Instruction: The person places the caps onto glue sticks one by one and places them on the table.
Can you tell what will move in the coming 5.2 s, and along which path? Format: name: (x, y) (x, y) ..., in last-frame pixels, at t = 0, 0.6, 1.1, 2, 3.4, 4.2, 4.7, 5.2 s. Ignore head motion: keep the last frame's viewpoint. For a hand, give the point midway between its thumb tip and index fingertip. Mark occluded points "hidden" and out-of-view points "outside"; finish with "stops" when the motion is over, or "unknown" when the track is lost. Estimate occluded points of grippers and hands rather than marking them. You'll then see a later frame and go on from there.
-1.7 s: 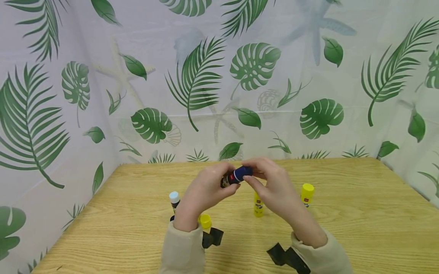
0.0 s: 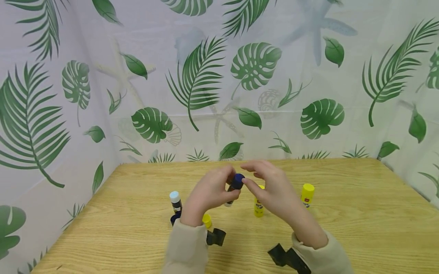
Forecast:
black glue stick with navy cap: (234, 189) (241, 197) (244, 200) stops
left hand: (244, 183) (245, 191) (247, 191) (246, 192) (245, 192) (245, 184) (240, 178) (215, 189)

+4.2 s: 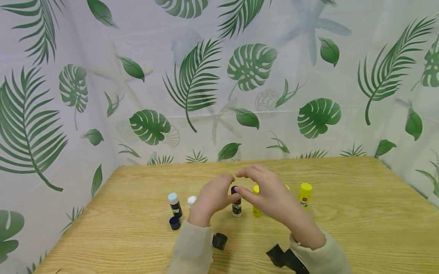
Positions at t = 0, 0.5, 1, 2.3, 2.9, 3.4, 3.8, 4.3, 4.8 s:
yellow glue stick: (191, 203) (191, 203) (191, 203) (196, 212) (198, 198) (195, 189) (191, 185) (186, 182) (186, 182)
left hand: (243, 185) (238, 179) (213, 190) (204, 202) (206, 190) (205, 184) (203, 180) (200, 178) (200, 178)

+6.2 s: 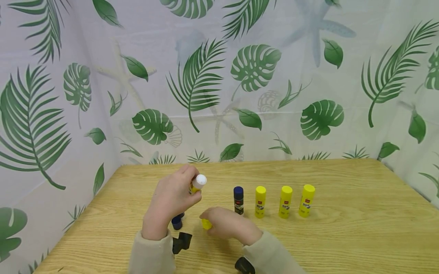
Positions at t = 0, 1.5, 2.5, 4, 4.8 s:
yellow cap: (206, 224) (209, 229) (211, 231) (224, 188) (223, 185)
left hand: (207, 182) (206, 183) (207, 183) (212, 180) (217, 184)
right hand: (212, 218) (217, 221) (220, 225) (227, 186) (229, 185)

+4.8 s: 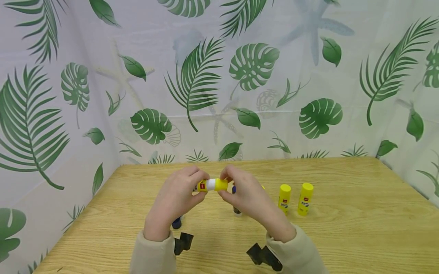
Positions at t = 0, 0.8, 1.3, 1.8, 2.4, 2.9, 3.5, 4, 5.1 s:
yellow glue stick: (203, 185) (206, 187) (206, 187) (207, 192) (210, 191) (212, 172) (208, 183) (212, 199) (216, 203)
yellow cap: (221, 184) (218, 186) (216, 186) (217, 190) (220, 188) (222, 165) (210, 174) (213, 187) (214, 191)
left hand: (215, 183) (218, 184) (218, 183) (218, 187) (222, 186) (224, 170) (219, 176) (221, 187) (224, 191)
right hand: (227, 184) (224, 184) (223, 183) (223, 187) (225, 184) (235, 163) (235, 163) (234, 168) (235, 188)

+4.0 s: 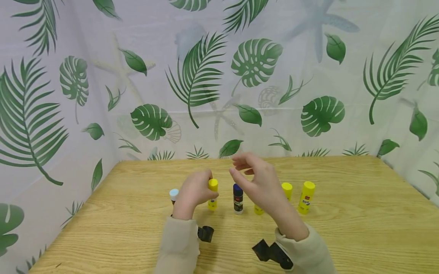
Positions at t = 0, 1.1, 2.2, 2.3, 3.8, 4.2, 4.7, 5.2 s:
black glue stick with pale blue tip: (174, 199) (174, 199) (174, 199) (174, 199) (177, 193) (171, 169) (173, 174) (172, 191)
left hand: (222, 184) (224, 188) (197, 176) (194, 178) (186, 186) (181, 177) (179, 180) (181, 184)
right hand: (237, 164) (236, 184) (234, 186) (234, 186) (232, 188) (218, 193) (197, 209) (186, 210)

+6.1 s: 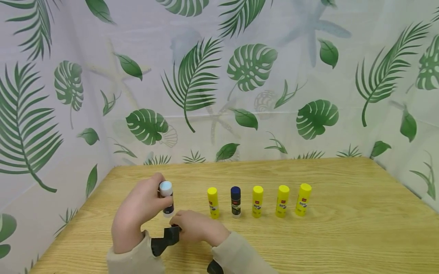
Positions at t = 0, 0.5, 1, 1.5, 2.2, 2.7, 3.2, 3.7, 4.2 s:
black glue stick with pale blue tip: (167, 199) (170, 197) (173, 194) (185, 188) (208, 185) (216, 187) (215, 188) (219, 188) (219, 188)
navy cap: (176, 227) (182, 231) (187, 232) (206, 223) (228, 195) (232, 187) stops
left hand: (178, 190) (181, 189) (184, 187) (196, 184) (216, 184) (224, 186) (227, 186) (233, 183) (233, 183)
right hand: (185, 225) (192, 228) (195, 228) (212, 220) (233, 192) (236, 186) (235, 184) stops

